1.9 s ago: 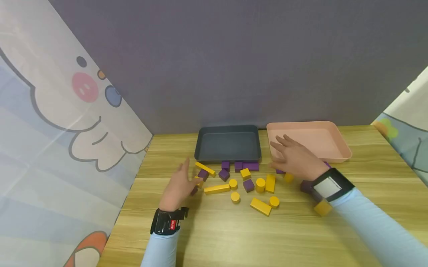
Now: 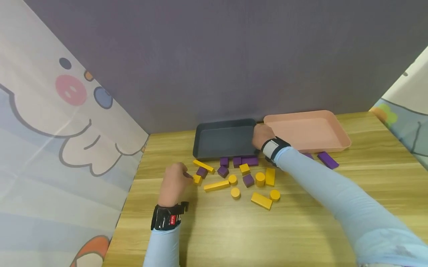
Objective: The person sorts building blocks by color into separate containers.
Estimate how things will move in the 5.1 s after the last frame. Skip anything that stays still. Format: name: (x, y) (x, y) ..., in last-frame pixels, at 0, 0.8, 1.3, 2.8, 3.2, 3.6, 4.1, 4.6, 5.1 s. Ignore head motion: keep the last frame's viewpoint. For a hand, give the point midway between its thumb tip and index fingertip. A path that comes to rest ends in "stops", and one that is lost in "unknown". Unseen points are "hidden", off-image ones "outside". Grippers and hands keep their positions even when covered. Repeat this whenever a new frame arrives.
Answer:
left hand: (188, 179) (215, 137) (211, 139) (196, 151) (198, 177) (200, 179) (202, 179) (202, 180) (199, 170)

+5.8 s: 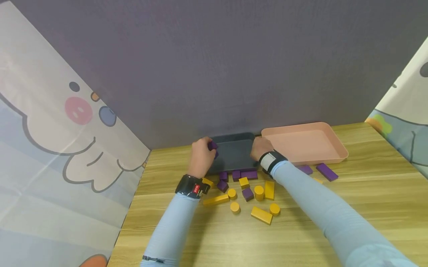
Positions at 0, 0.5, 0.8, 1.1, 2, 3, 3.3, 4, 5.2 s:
purple cube: (213, 145) (225, 143) (230, 146) (230, 148) (227, 150) stops
left hand: (212, 146) (226, 145) (229, 146) (229, 149) (225, 151) (227, 180) (227, 184) (225, 195) (221, 185)

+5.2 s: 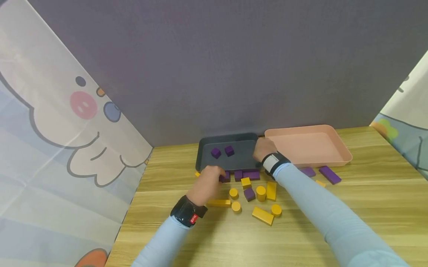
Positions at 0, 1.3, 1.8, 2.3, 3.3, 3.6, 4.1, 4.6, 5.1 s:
purple cube: (221, 178) (222, 158) stops
long yellow bar block: (218, 203) (218, 203) (218, 203) (218, 203) (218, 203) (218, 203) (218, 203) (218, 203) (227, 211)
left hand: (223, 184) (222, 160) (222, 162) (222, 162) (222, 160) (224, 158) (227, 178) (227, 188) (229, 193)

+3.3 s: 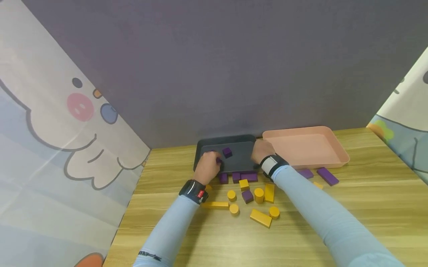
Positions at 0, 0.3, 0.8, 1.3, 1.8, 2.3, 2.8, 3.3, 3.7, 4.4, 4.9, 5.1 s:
purple cube: (223, 179) (223, 179) hidden hidden hidden hidden hidden hidden (224, 177) (233, 153) (234, 156) (235, 158)
long yellow bar block: (216, 205) (216, 205) (216, 205) (216, 205) (224, 213) (220, 210) stops
left hand: (219, 161) (222, 159) (225, 180) (225, 189) (227, 194) (228, 187) (228, 187) (226, 193) (226, 182) (237, 155) (238, 159) (237, 160)

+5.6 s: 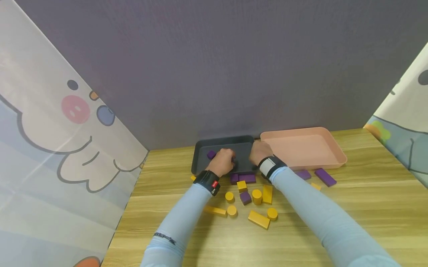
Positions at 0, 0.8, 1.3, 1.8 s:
left hand: (234, 163) (234, 164) (234, 158) (188, 151)

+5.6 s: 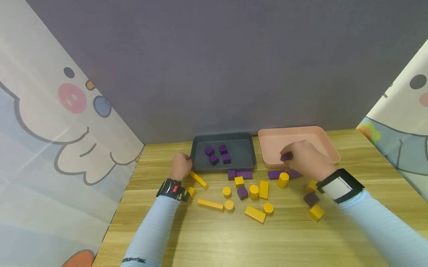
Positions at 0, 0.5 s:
purple cube: (287, 156) (248, 137)
right hand: (285, 162) (248, 140)

